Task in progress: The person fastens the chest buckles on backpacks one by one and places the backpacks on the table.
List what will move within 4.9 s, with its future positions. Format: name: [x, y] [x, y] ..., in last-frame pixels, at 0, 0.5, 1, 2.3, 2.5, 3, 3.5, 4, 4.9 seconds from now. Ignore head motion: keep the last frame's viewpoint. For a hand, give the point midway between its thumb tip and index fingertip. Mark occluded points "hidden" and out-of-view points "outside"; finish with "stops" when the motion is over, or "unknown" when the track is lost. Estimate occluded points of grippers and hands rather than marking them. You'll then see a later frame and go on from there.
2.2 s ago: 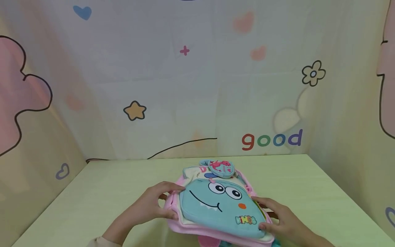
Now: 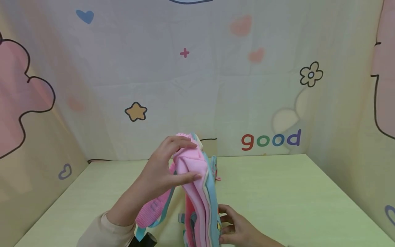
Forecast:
pink and blue cartoon backpack: [199, 191] [202, 192] [205, 192] [210, 192] [211, 192] [214, 192] [215, 193] [219, 193] [227, 193]
left hand: [200, 159] [208, 159] [212, 159] [204, 161] [200, 166] [191, 185] [189, 193] [194, 200] [216, 210]
right hand: [215, 213] [221, 212] [238, 161] [221, 152] [222, 152] [226, 152] [226, 153] [233, 154] [238, 155]

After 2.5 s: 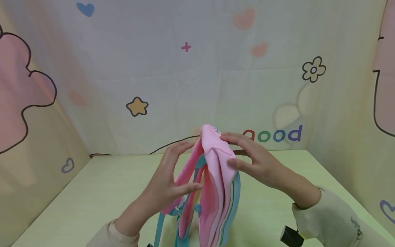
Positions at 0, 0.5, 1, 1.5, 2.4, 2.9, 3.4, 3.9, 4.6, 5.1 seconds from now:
pink and blue cartoon backpack: [212, 187] [215, 187] [216, 187] [220, 187] [228, 187] [234, 188] [235, 191] [235, 194] [231, 198] [222, 205]
left hand: [201, 161] [192, 180] [190, 188] [195, 194] [217, 204] [223, 206] [223, 210] [225, 216] [222, 225] [220, 231]
right hand: [223, 148] [227, 147] [227, 148] [234, 149] [240, 151] [252, 156] [264, 167] [271, 179] [273, 191] [270, 204]

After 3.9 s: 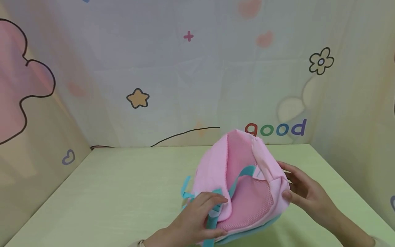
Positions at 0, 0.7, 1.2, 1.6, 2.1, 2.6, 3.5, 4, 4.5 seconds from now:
pink and blue cartoon backpack: [238, 189] [234, 194] [225, 200] [222, 201] stops
left hand: [228, 211] [224, 220] [222, 226] [222, 228] [223, 227] [220, 217] [202, 197] [199, 195] [197, 197]
right hand: [275, 174] [276, 187] [272, 199] [268, 205] [269, 204] [269, 197] [247, 183] [231, 182] [212, 194]

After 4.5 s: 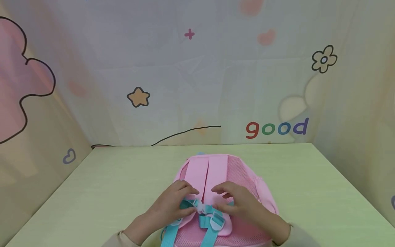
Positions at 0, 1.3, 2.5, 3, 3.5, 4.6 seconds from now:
right hand: [214, 193] [202, 203] [208, 202] stops

